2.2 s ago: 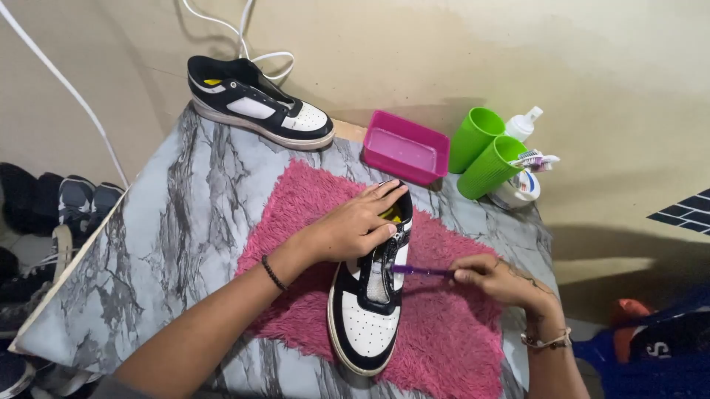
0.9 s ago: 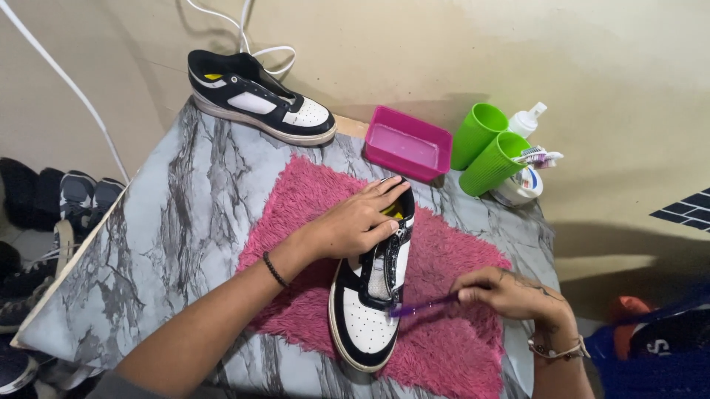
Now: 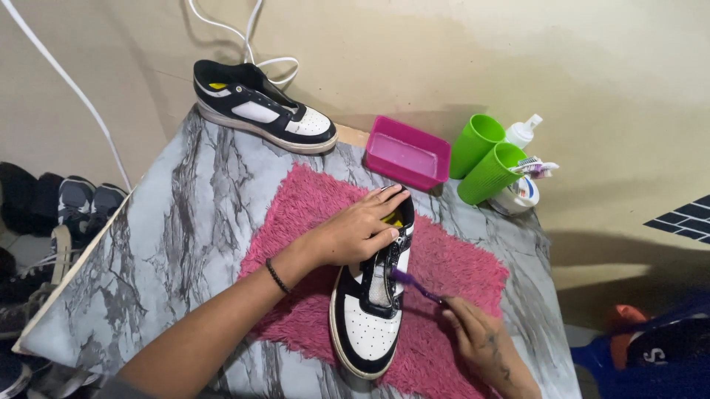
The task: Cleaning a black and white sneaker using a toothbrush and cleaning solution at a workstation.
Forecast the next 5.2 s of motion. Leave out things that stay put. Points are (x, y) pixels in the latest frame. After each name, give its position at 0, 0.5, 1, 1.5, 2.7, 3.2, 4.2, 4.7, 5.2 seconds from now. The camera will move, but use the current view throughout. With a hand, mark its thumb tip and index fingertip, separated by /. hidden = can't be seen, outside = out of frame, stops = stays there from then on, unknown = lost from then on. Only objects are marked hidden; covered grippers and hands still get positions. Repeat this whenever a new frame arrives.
purple toothbrush: (422, 289) (423, 294) (422, 287) (420, 289) (423, 282) (427, 269) (428, 279) (418, 297) (413, 290)
right hand: (446, 318)/(441, 300) (453, 312)/(445, 309) (449, 307)/(443, 301) (440, 306)/(435, 300) (445, 301)/(438, 302) (447, 294)/(443, 290) (449, 305)/(441, 298) (444, 313)/(437, 298) (443, 308)/(435, 291)

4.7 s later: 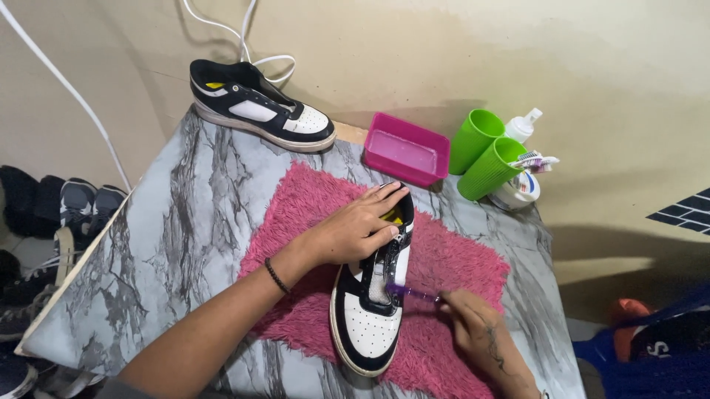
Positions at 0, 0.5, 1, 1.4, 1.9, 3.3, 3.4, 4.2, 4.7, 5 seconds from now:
purple toothbrush: (419, 295) (414, 288) (425, 267) (438, 246) (438, 249) (423, 272) (433, 262) (436, 269) (435, 279) (431, 296)
right hand: (445, 311)/(438, 296) (444, 305)/(436, 289) (445, 291)/(440, 281) (451, 279)/(445, 278) (453, 281)/(446, 282) (439, 303)/(435, 287) (448, 297)/(445, 285) (458, 302)/(455, 288) (457, 306)/(454, 293) (463, 312)/(453, 298)

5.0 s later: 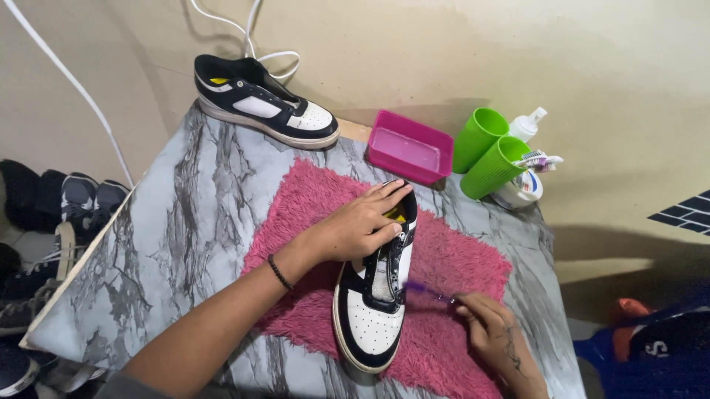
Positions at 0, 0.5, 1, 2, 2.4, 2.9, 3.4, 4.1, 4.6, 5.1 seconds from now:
purple toothbrush: (433, 294) (435, 294) (435, 321) (411, 345) (415, 332) (409, 324) (389, 351) (395, 324) (398, 310) (391, 290)
left hand: (401, 231)/(395, 238) (402, 231)/(396, 240) (400, 230)/(397, 240) (402, 232)/(398, 242) (403, 233)/(396, 243) (401, 232)/(381, 250) (402, 233)/(391, 247) (402, 231)/(389, 247) (401, 227)/(389, 237) (385, 203)/(365, 218)
right hand: (464, 310)/(455, 296) (461, 317)/(454, 303) (466, 339)/(459, 324) (448, 358)/(436, 344) (455, 362)/(450, 341) (461, 346)/(440, 328) (439, 361)/(425, 343) (461, 333)/(433, 324) (465, 319)/(436, 303) (448, 289)/(428, 283)

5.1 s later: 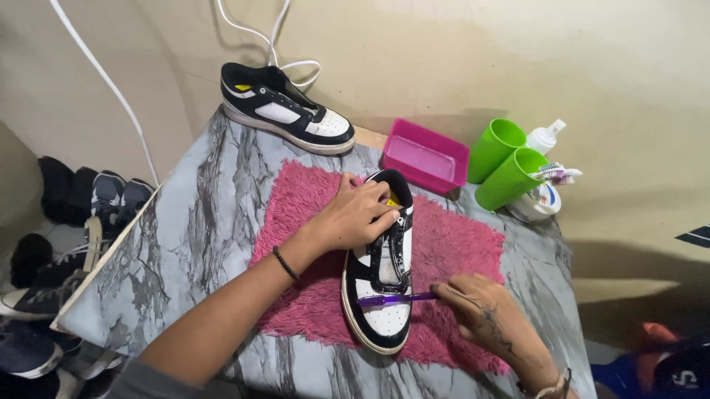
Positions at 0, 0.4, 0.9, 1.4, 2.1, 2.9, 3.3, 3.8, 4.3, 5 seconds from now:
purple toothbrush: (399, 298) (406, 261) (405, 267) (399, 274) (389, 283) (401, 276) (396, 281) (403, 277) (391, 290) (395, 276)
left hand: (397, 211)/(376, 225) (399, 196)/(379, 214) (398, 196)/(380, 211) (398, 198)/(380, 214) (397, 199)/(382, 213) (397, 201)/(398, 206) (399, 199)/(395, 206) (400, 202)/(402, 199) (400, 202)/(401, 200) (400, 201)/(398, 204)
right hand: (458, 300)/(437, 293) (459, 270)/(441, 260) (446, 278)/(440, 264) (453, 288)/(437, 270) (452, 296)/(424, 279) (454, 298)/(438, 277) (448, 300)/(434, 278) (453, 300)/(440, 276) (439, 312)/(423, 289) (442, 307)/(430, 278)

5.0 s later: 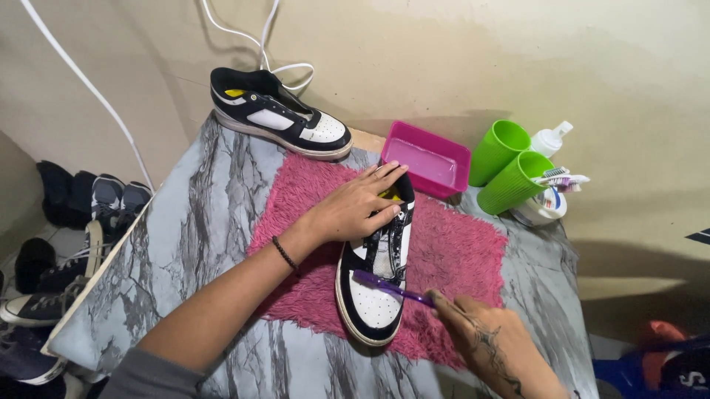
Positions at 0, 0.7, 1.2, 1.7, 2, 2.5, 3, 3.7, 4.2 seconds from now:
purple toothbrush: (395, 289) (393, 303) (407, 288) (423, 315) (428, 319) (432, 296) (429, 255) (433, 219) (433, 228)
right hand: (444, 321)/(431, 291) (448, 331)/(429, 306) (455, 320)/(442, 290) (469, 345)/(455, 321) (464, 348)/(456, 323) (456, 331)/(451, 308) (455, 284)/(452, 268) (446, 247)/(438, 238) (445, 262)/(434, 261)

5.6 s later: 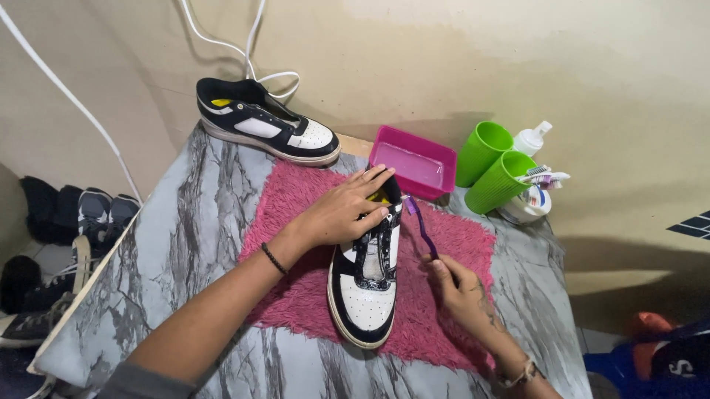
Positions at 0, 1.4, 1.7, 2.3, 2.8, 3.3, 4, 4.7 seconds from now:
purple toothbrush: (423, 229) (418, 279) (412, 288) (404, 315) (422, 300) (400, 332) (400, 333) (425, 299)
right hand: (432, 266)/(422, 258) (443, 286)/(432, 288) (441, 297)/(427, 295) (441, 315)/(427, 306) (454, 306)/(441, 300) (428, 328)/(420, 321) (432, 320)/(421, 314) (457, 294)/(441, 290)

